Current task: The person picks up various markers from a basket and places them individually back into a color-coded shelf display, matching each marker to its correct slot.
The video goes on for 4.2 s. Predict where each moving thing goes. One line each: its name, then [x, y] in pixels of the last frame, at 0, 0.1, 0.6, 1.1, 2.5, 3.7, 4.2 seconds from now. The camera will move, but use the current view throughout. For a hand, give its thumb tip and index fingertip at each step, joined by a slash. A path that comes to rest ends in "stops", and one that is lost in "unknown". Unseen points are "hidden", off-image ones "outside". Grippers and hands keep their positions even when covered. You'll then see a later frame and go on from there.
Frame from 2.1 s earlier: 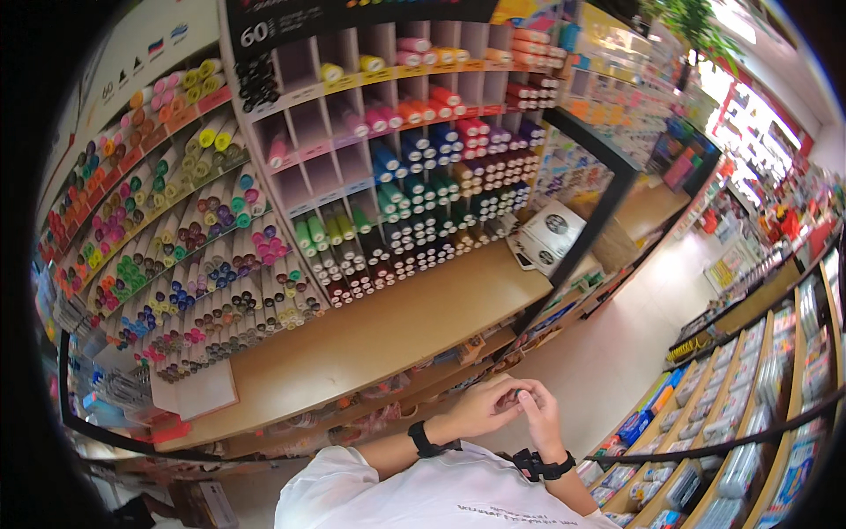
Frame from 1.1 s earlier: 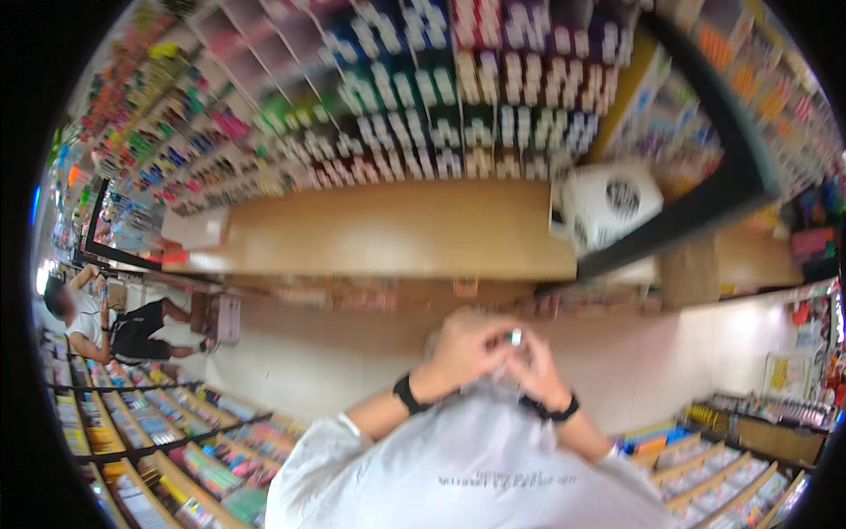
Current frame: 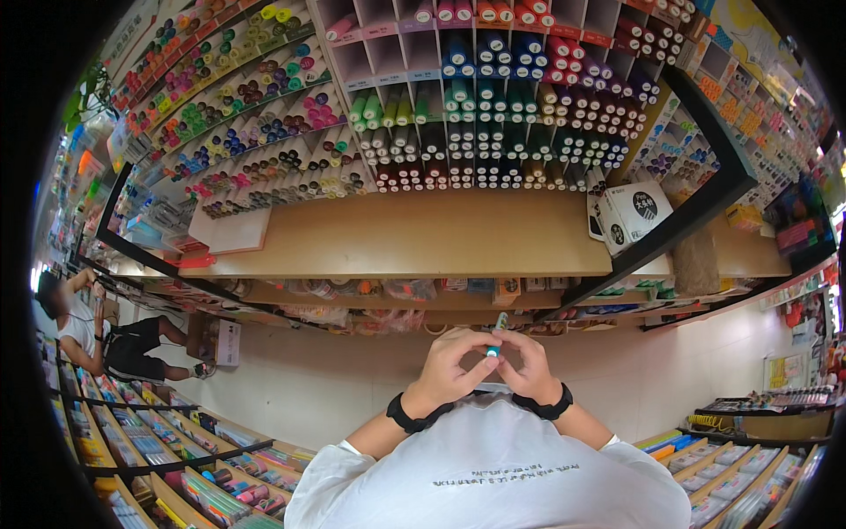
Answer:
teal-capped white marker: [497, 337] [498, 336] [499, 350] [516, 335] [523, 143] hidden hidden
left hand: [497, 359]/[494, 342] [499, 362]/[497, 349] [504, 383]/[497, 370] [515, 397]/[520, 365] [543, 232]/[529, 168] [566, 231]/[557, 161] [548, 369]/[555, 355]
right hand: [493, 361]/[495, 332] [490, 368]/[494, 338] [506, 391]/[501, 356] [506, 387]/[511, 350] [527, 202]/[531, 146] [554, 167]/[549, 150] [583, 370]/[583, 363]

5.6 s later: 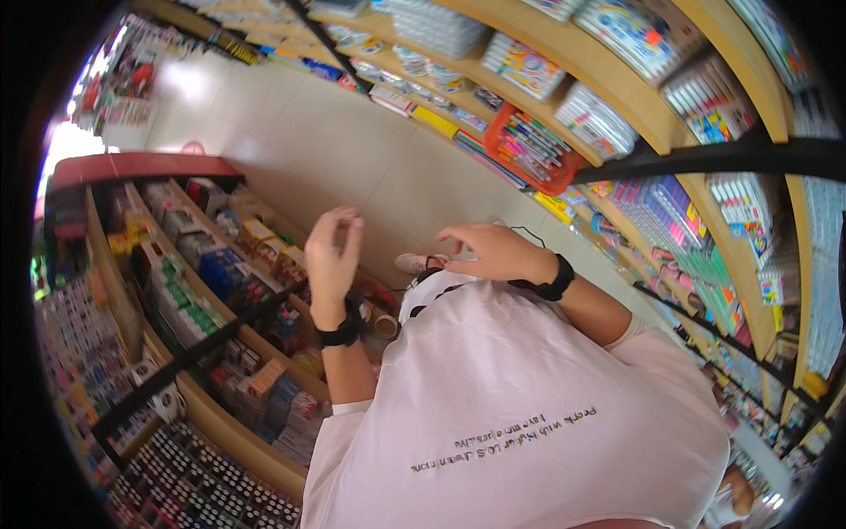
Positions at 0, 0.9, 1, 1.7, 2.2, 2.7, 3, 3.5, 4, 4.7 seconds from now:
left hand: [356, 222]/[352, 213] [441, 154]/[451, 139] [423, 138]/[434, 122] [486, 159]/[487, 148] [509, 174]/[509, 162] [524, 174]/[520, 169] [515, 175]/[516, 164] [521, 157]/[517, 146] [517, 163]/[523, 151] [519, 173]/[531, 165]
right hand: [448, 270]/[444, 243] [509, 192]/[519, 178] [486, 184]/[499, 168] [510, 202]/[522, 190] [515, 199]/[518, 173] [521, 198]/[521, 172] [523, 197]/[526, 174] [503, 192]/[516, 171] [509, 173]/[521, 168] [525, 180]/[535, 158]

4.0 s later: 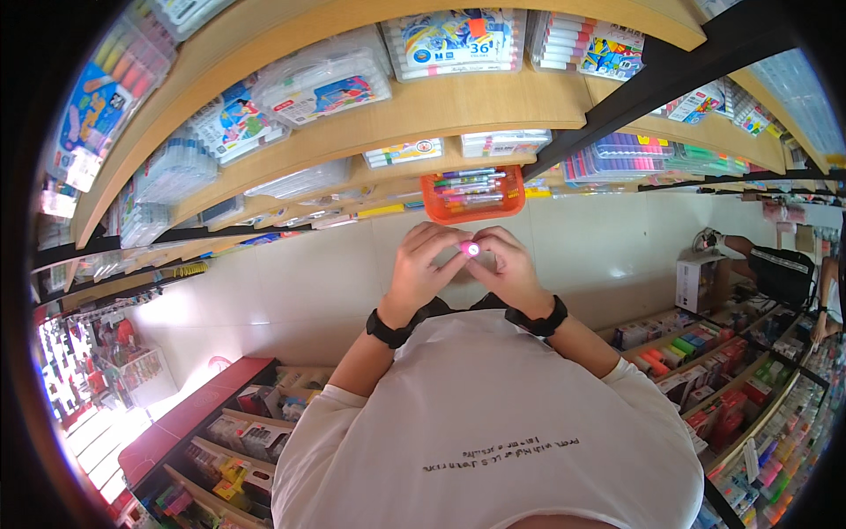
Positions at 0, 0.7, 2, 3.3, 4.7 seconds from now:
pink-capped white marker: [469, 249] [480, 265] [322, 440] [337, 479] [390, 494]
left hand: [468, 252]/[465, 240] [476, 272]/[480, 255] [332, 438]/[317, 441] [339, 474]/[344, 482] [393, 492]/[399, 501]
right hand: [469, 262]/[474, 251] [485, 277]/[477, 256] [327, 441]/[311, 438] [342, 476]/[334, 482] [395, 491]/[393, 498]

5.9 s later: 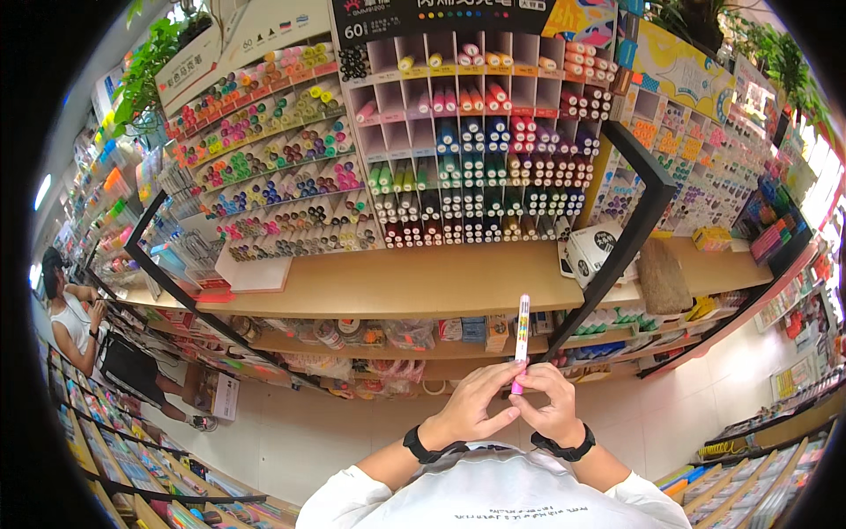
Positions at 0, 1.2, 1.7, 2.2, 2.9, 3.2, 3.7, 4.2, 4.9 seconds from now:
pink-capped white marker: [522, 344] [445, 114] [439, 98] [442, 96] [441, 99] [436, 95] [436, 95] [436, 95] hidden
left hand: [517, 408]/[522, 365] [481, 174]/[455, 111] [478, 161]/[446, 99] [475, 168]/[449, 108] [476, 170]/[450, 111] [471, 174]/[445, 115] [493, 241]/[477, 174] [553, 347]/[579, 361] [631, 489]/[642, 488]
right hand: [512, 397]/[519, 381] [471, 140]/[466, 119] [457, 100]/[453, 89] [454, 95]/[453, 88] [450, 98]/[455, 86] [447, 98]/[454, 81] [459, 181]/[465, 145] [537, 406]/[545, 380] outside/[646, 526]

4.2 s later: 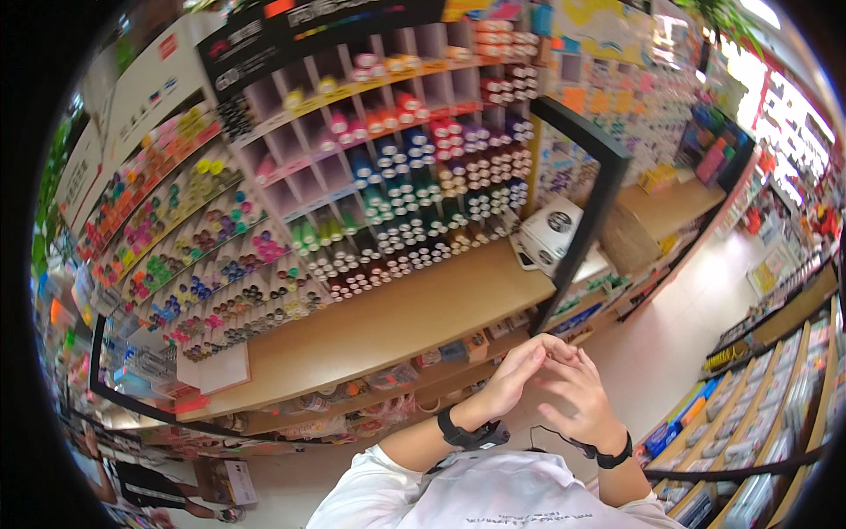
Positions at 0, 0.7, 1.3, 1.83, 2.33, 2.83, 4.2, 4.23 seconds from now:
left hand: [542, 351]/[571, 351] [659, 438]/[668, 433] [644, 483]/[646, 495] [596, 511]/[597, 517] outside outside outside outside
right hand: [543, 406]/[543, 381] [678, 471]/[686, 464] [632, 506]/[636, 511] outside outside outside outside outside

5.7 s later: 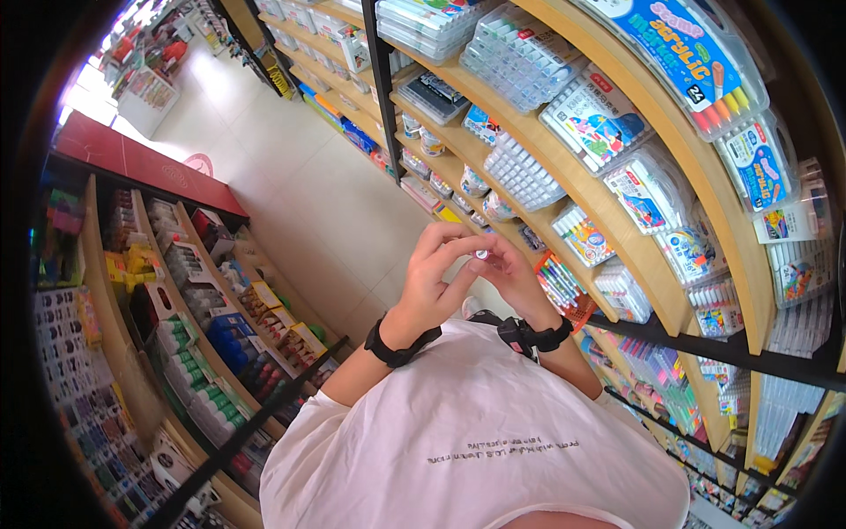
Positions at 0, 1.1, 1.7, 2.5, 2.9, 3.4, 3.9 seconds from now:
pink-capped white marker: [481, 255] [427, 408] [374, 509] [305, 527] outside hidden hidden
left hand: [482, 264]/[489, 243] [431, 455]/[420, 445] outside outside outside unknown
right hand: [472, 264]/[470, 243] [436, 376]/[425, 361] [376, 480]/[361, 477] [295, 501]/[276, 503] outside unknown

